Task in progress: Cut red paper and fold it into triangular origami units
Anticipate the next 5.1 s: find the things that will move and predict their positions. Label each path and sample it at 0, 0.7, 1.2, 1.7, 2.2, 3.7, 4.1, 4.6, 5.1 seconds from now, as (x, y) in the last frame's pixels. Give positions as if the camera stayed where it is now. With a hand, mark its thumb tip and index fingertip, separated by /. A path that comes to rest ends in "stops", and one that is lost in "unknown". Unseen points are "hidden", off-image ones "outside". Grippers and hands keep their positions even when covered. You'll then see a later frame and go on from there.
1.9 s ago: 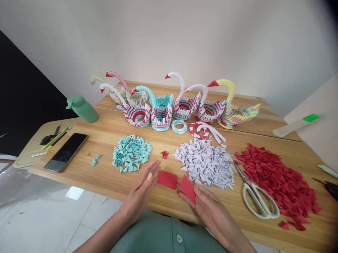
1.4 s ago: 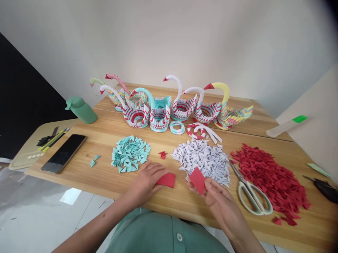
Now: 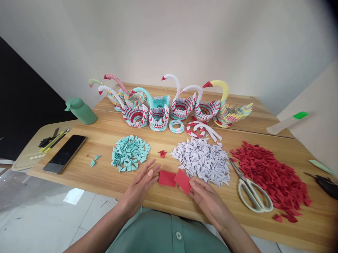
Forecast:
small red paper piece: (183, 181) (198, 175) (188, 175) (186, 167) (185, 155) (183, 161) (184, 161) (183, 160) (185, 159)
left hand: (151, 170)/(155, 160) (164, 183)/(175, 172) (174, 162)/(183, 185) (189, 161)/(186, 170) (188, 161)/(186, 152) (187, 164)/(190, 164) (185, 162)/(187, 166) (184, 163)/(184, 166) (187, 162)/(183, 166)
right hand: (190, 180)/(190, 189) (203, 178)/(199, 183) (199, 178)/(190, 175) (196, 172)/(188, 169) (192, 156)/(191, 159) (190, 159)/(189, 156) (191, 159)/(190, 153) (191, 159)/(190, 152) (187, 160)/(186, 149)

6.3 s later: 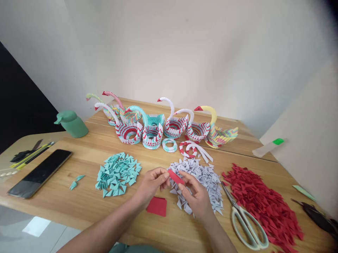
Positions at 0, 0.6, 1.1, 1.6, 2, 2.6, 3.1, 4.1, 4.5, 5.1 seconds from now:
small red paper piece: (176, 178) (173, 179) (172, 179) (174, 177) (173, 181) (175, 182) (175, 181) (176, 185) stops
left hand: (171, 173)/(169, 180) (174, 178)/(172, 186) (173, 181)/(169, 193) (173, 176)/(170, 186) (169, 183)/(170, 190) (172, 184)/(173, 192) (177, 185)/(175, 187) (175, 188)/(173, 195) (174, 185)/(172, 190) (177, 182)/(174, 186)
right hand: (180, 183)/(178, 173) (187, 181)/(184, 170) (177, 179)/(176, 182) (178, 180)/(175, 182) (178, 181)/(175, 184) (178, 182)/(179, 187) (178, 180)/(175, 180) (180, 181)/(179, 186) (178, 180)/(178, 185) (181, 180)/(177, 185)

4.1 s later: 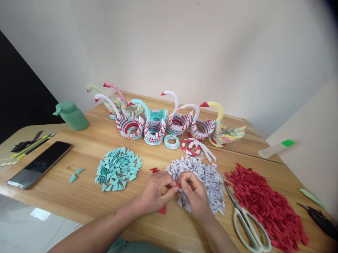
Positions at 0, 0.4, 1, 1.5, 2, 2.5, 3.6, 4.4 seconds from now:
small red paper piece: (178, 184) (177, 183) (177, 184) (176, 175) (173, 174) (174, 174) (175, 176) (176, 182)
left hand: (177, 187)/(174, 194) (176, 183)/(174, 188) (180, 182)/(176, 185) (176, 178)/(173, 175) (175, 176)/(169, 183) (176, 177)/(172, 183) (177, 178)/(175, 186) (177, 182)/(173, 184)
right hand: (183, 180)/(181, 185) (180, 179)/(180, 184) (183, 179)/(179, 183) (182, 180)/(177, 176) (184, 182)/(173, 183) (181, 177)/(180, 179) (181, 178)/(184, 182) (181, 178)/(179, 178)

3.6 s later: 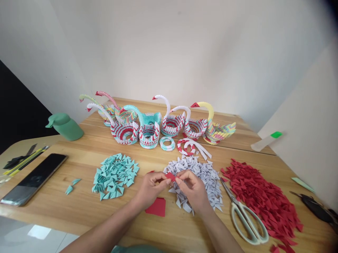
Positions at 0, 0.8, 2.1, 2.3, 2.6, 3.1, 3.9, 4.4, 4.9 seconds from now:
small red paper piece: (171, 177) (172, 183) (167, 183) (169, 182) (167, 183) (167, 183) (169, 185) (170, 185) (174, 186)
left hand: (173, 179)/(171, 187) (173, 183)/(169, 185) (170, 176)/(167, 183) (172, 178)/(169, 181) (170, 177)/(167, 183) (170, 175)/(167, 181) (172, 178)/(169, 184) (170, 182)/(169, 187) (172, 183)/(170, 186)
right hand: (177, 178)/(180, 183) (177, 179)/(175, 179) (177, 180)/(169, 178) (177, 178)/(171, 177) (176, 180)/(169, 179) (177, 182)/(168, 183) (174, 181)/(170, 176) (173, 180)/(171, 183) (175, 179)/(176, 185)

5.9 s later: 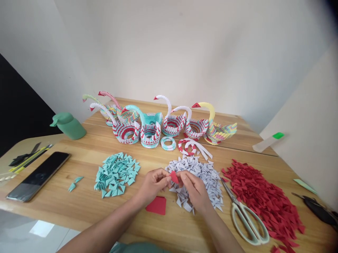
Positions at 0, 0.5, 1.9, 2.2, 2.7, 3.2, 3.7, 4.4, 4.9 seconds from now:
small red paper piece: (174, 177) (176, 181) (173, 175) (172, 179) (171, 181) (172, 180) (171, 182) (170, 180) (169, 184)
left hand: (174, 177)/(170, 182) (174, 183)/(171, 190) (174, 177)/(171, 183) (170, 172)/(171, 183) (174, 177)/(169, 184) (172, 176)/(169, 183) (173, 177)/(169, 184) (170, 174)/(168, 182) (172, 177)/(168, 185)
right hand: (180, 174)/(176, 182) (177, 176)/(177, 183) (175, 178)/(174, 181) (180, 179)/(175, 179) (176, 178)/(175, 184) (176, 176)/(172, 182) (174, 178)/(172, 181) (177, 179)/(172, 177) (176, 184)/(170, 186)

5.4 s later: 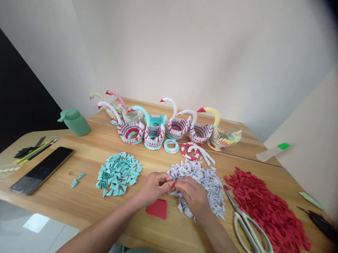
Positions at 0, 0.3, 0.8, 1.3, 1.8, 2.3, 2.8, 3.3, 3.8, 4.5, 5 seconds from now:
small red paper piece: (172, 185) (174, 181) (173, 181) (175, 182) (179, 184) (177, 186) (180, 187) (179, 189) (178, 188) (179, 183) (177, 182)
left hand: (177, 183)/(171, 190) (173, 183)/(176, 188) (176, 183)/(173, 189) (173, 182)/(170, 190) (177, 187)/(176, 193) (177, 188)/(173, 195) (176, 188)/(178, 194) (177, 188)/(176, 195) (179, 187)/(174, 190) stops
right hand: (178, 186)/(172, 188) (179, 181)/(176, 186) (176, 183)/(176, 183) (177, 182)/(173, 180) (182, 180)/(182, 189) (180, 184)/(180, 194) (183, 181)/(182, 192) (182, 183)/(181, 195) (181, 185)/(181, 196) (179, 184)/(179, 193) (182, 180)/(181, 190)

